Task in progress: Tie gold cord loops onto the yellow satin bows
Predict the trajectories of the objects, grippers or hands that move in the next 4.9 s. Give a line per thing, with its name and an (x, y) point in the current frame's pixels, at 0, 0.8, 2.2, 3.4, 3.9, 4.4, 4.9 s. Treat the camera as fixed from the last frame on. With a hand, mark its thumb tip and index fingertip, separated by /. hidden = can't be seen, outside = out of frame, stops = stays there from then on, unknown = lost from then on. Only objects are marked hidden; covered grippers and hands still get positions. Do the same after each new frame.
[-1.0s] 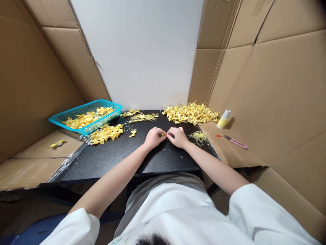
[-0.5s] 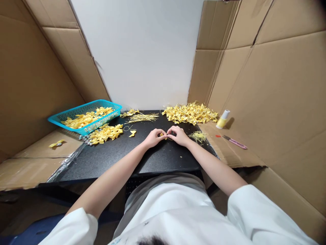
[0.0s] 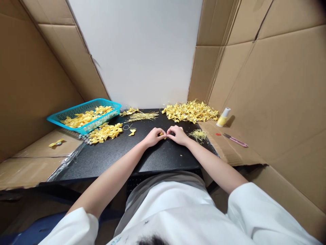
left hand: (167, 136)/(165, 138) (165, 134)/(165, 136) (164, 132)/(163, 135) (164, 133)/(164, 135) (165, 133)/(165, 134) (166, 133)/(166, 133) (166, 134)/(165, 131)

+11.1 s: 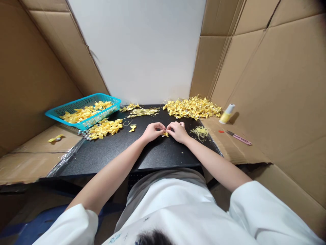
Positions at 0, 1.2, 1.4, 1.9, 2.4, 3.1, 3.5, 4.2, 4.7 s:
left hand: (165, 131)/(165, 130) (164, 130)/(164, 128) (163, 127)/(163, 125) (163, 135)/(165, 133) (162, 136)/(164, 134) (163, 135)/(164, 138) (165, 133)/(165, 135) (163, 128)/(162, 128) (163, 127)/(159, 127)
right hand: (166, 130)/(167, 132) (167, 131)/(167, 133) (166, 134)/(166, 132) (166, 134)/(167, 135) (167, 137)/(165, 135) (166, 133)/(165, 135) (164, 130)/(165, 133) (166, 131)/(167, 133) (169, 129)/(169, 130)

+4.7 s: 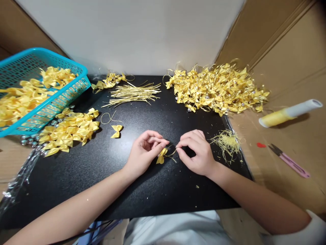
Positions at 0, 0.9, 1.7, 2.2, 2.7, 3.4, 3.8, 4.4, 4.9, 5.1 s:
yellow satin bow with gold cord: (162, 156) (172, 154) (170, 157) (172, 162) (171, 163) (167, 161) (170, 153) (169, 152) stops
left hand: (167, 144)/(161, 139) (165, 149)/(165, 145) (170, 156)/(170, 157) (172, 159)/(172, 162) (172, 161)/(171, 162) (172, 156)/(176, 154) (170, 153)/(177, 148) (170, 154)/(172, 154) (169, 152)/(169, 155) (169, 153)/(169, 155)
right hand: (179, 148)/(179, 149) (174, 153)/(174, 155) (173, 151)/(174, 156) (177, 153)/(173, 148) (173, 149)/(175, 154) (173, 150)/(172, 155) (173, 148)/(175, 155) (172, 152)/(174, 158) (172, 153)/(173, 155) (172, 152)/(173, 154)

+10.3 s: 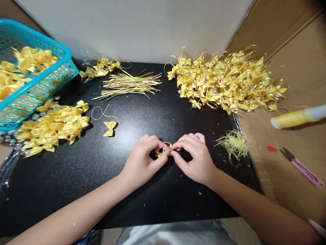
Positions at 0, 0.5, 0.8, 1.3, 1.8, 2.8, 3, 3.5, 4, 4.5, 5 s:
yellow satin bow with gold cord: (167, 151) (167, 151) (169, 151) (169, 151) (168, 151) (168, 155) (169, 155) (172, 155) (170, 157) stops

